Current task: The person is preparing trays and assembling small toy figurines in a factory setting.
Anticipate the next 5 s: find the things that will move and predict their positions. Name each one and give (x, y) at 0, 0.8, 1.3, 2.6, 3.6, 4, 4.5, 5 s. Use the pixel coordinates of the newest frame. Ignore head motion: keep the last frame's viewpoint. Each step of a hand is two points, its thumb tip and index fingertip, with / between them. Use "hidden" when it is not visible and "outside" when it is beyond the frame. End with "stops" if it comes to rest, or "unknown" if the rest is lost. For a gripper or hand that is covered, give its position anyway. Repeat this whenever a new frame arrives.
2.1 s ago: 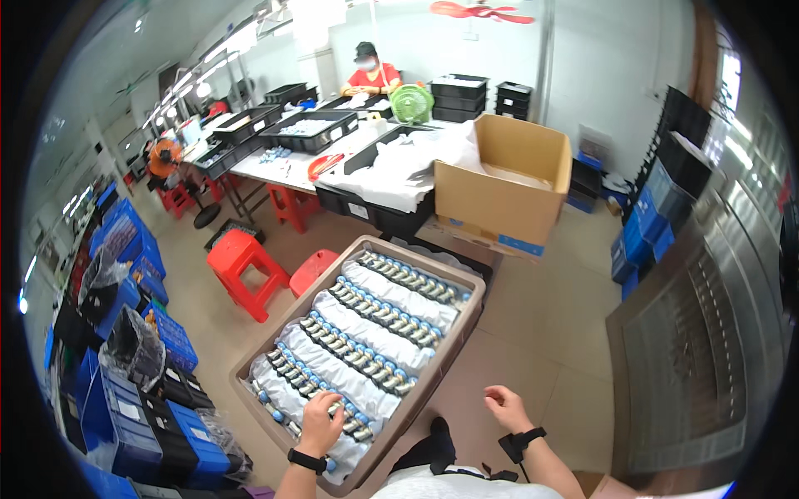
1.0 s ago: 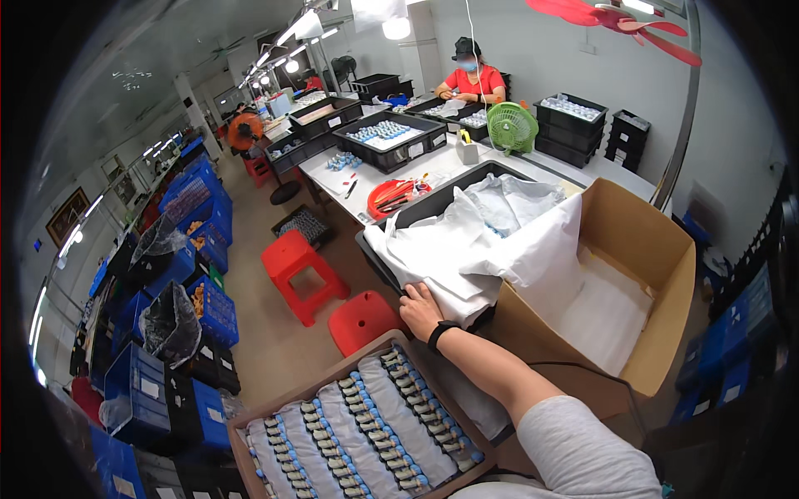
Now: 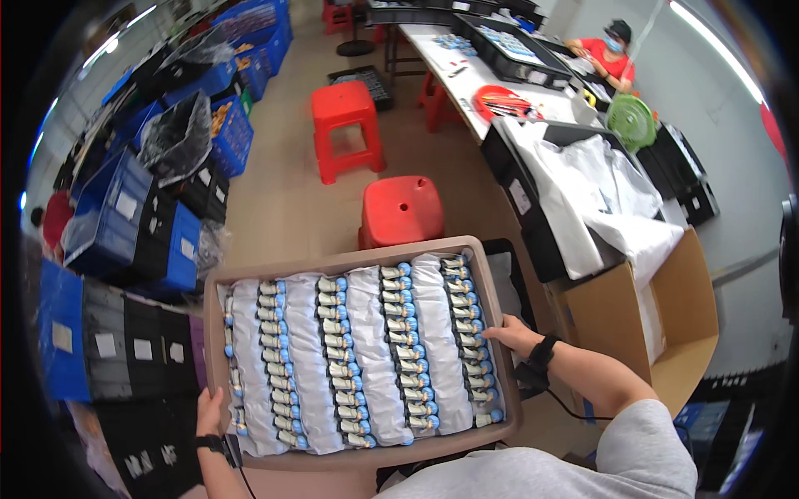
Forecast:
brown tray of blue figurines: (360, 356) (395, 334) (392, 335) (388, 337) (368, 344) (409, 333) stops
left hand: (219, 388)/(223, 386) (272, 379)/(270, 381) (275, 374)/(268, 375) (308, 454)/(295, 439) (296, 452)/(284, 436) (275, 425)/(252, 400) (273, 410)/(252, 386) (282, 412)/(257, 386)
right hand: (482, 333)/(486, 328) (530, 300)/(538, 295) (548, 328)/(555, 323) (442, 227)/(446, 204) (374, 241)/(378, 233) (483, 406)/(495, 391) (541, 379)/(550, 374) (543, 377)/(553, 371)

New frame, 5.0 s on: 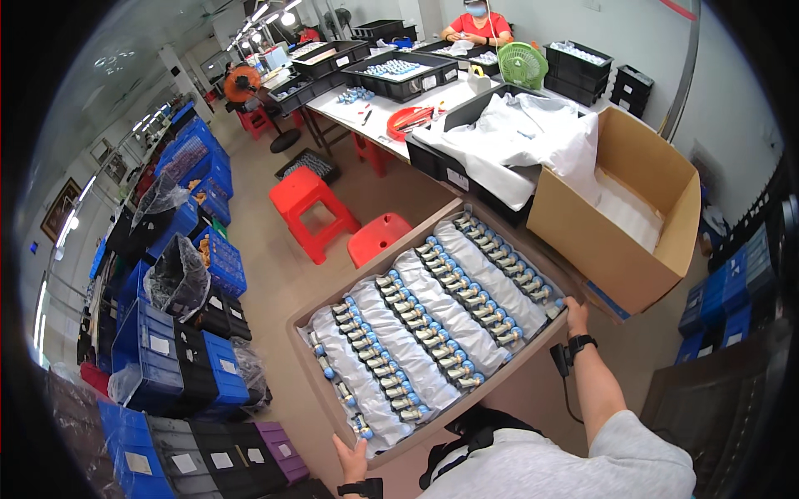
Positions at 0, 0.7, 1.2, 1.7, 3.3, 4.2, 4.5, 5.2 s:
black tray with beige liner: hidden hidden (319, 60) (319, 60) (319, 60) (327, 59) (328, 61) (342, 43)
left hand: (364, 442)/(333, 431) (323, 445)/(322, 437) outside (311, 487)/(311, 490) (275, 161)/(275, 160) (304, 67)/(304, 73) (302, 69)/(303, 72) (309, 49)/(310, 52)
right hand: (565, 299)/(572, 291) (593, 325)/(599, 324) (494, 383)/(514, 369) (336, 323)/(332, 300) (364, 99)/(372, 97) (352, 53)/(369, 60) (349, 56)/(359, 59) (351, 54)/(364, 52)

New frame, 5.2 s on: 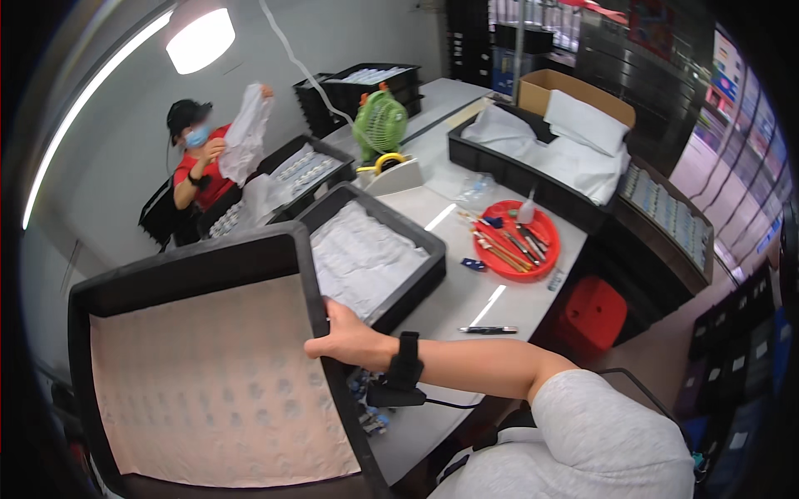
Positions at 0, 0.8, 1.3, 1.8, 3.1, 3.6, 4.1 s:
black tray with beige liner: (212, 380) (687, 303) (638, 376) (595, 324) stops
left hand: (173, 496)/(181, 498) (654, 303)/(647, 288) (597, 362)/(588, 355) (558, 351)/(549, 349) (669, 267)/(664, 276) (532, 155)/(524, 146) (501, 155)/(498, 154)
right hand: (309, 347)/(302, 314) (718, 422)/(723, 411) (674, 446)/(679, 438) (648, 364)/(649, 357) (659, 327)/(655, 326) (683, 354)/(674, 356) (653, 330)/(649, 333)

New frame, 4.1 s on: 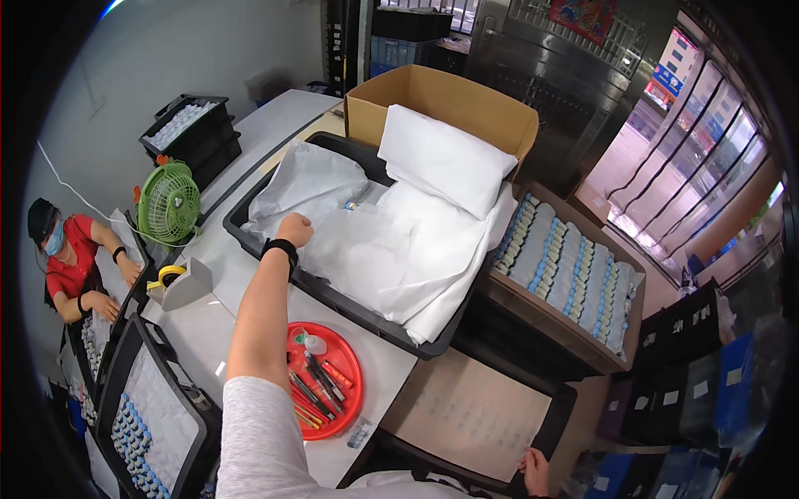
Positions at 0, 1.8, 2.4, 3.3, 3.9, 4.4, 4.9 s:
white paper sheet: (443, 160) (452, 158) (513, 165) (539, 153) (630, 297) (620, 437) (642, 436)
folded stack of white paper: (443, 163) (443, 163) (443, 163) (414, 127) (415, 134) (426, 144) (426, 144)
left hand: (310, 233)/(310, 227) (448, 132)/(443, 126) (546, 229)/(557, 223) (475, 126)/(475, 116) (450, 161)/(456, 154) (580, 346)/(578, 326) (613, 457)/(620, 419)
right hand: (529, 454)/(528, 449) (518, 470)/(524, 464) (553, 202)/(571, 208) (588, 194)/(587, 194) (670, 391)/(670, 385) (606, 492)/(609, 485) (553, 483)/(571, 467)

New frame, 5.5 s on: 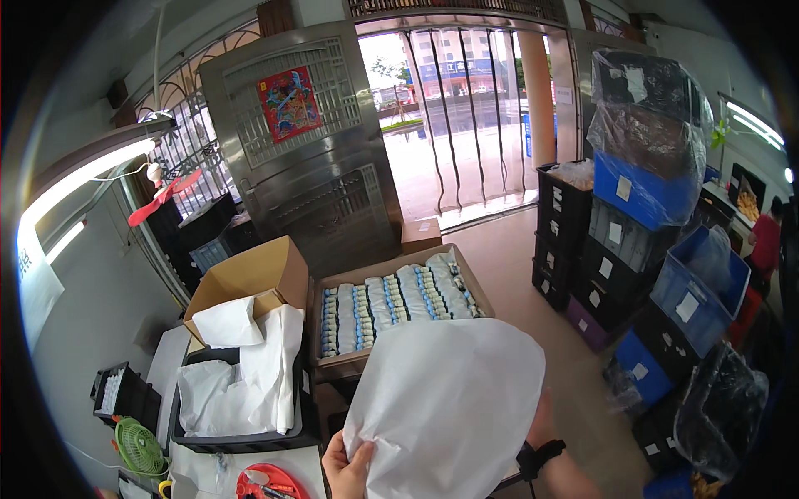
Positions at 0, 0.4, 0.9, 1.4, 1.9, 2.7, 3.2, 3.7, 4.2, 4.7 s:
white paper sheet: (447, 399) (409, 418) (409, 428) (414, 437) (522, 369) (504, 410) (482, 422) (478, 409) (475, 409) (466, 397)
left hand: (372, 448)/(365, 430) (352, 467)/(343, 452) (392, 473)/(382, 456) (343, 455)/(335, 441) (374, 450)/(385, 443) (401, 456)/(401, 452) (387, 474)/(383, 473) (353, 434)/(347, 424) (349, 439)/(355, 432) (351, 455)/(357, 449)
right hand: (545, 386)/(525, 381) (528, 345)/(505, 345) (441, 437)/(450, 431) (497, 389)/(500, 379) (590, 384)/(598, 374) (600, 410)/(606, 404) (570, 431)/(577, 426) (592, 380)/(594, 380) (604, 383)/(618, 368) (594, 403)/(595, 395)

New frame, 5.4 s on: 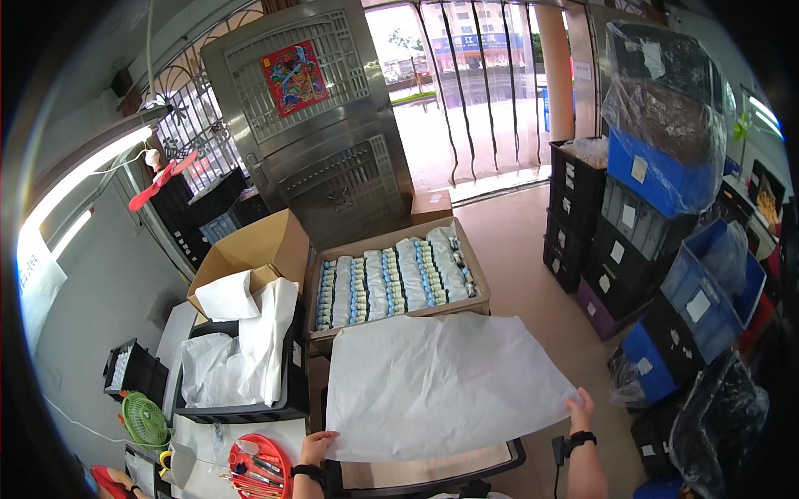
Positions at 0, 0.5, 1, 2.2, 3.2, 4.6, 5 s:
white paper sheet: (443, 387) (446, 399) (441, 406) (439, 393) (443, 403) (412, 425) (417, 429)
left hand: (330, 441)/(336, 437) (337, 450)/(342, 446) (341, 440)/(345, 438) (318, 437)/(323, 433) (335, 460)/(337, 458) (349, 489)/(347, 483) (384, 470)/(372, 451)
right hand: (568, 402)/(579, 389) (576, 416)/(583, 406) (558, 416)/(566, 408) (566, 415)/(574, 396) (564, 428)/(569, 413) (448, 455)/(444, 433) (447, 460)/(441, 438)

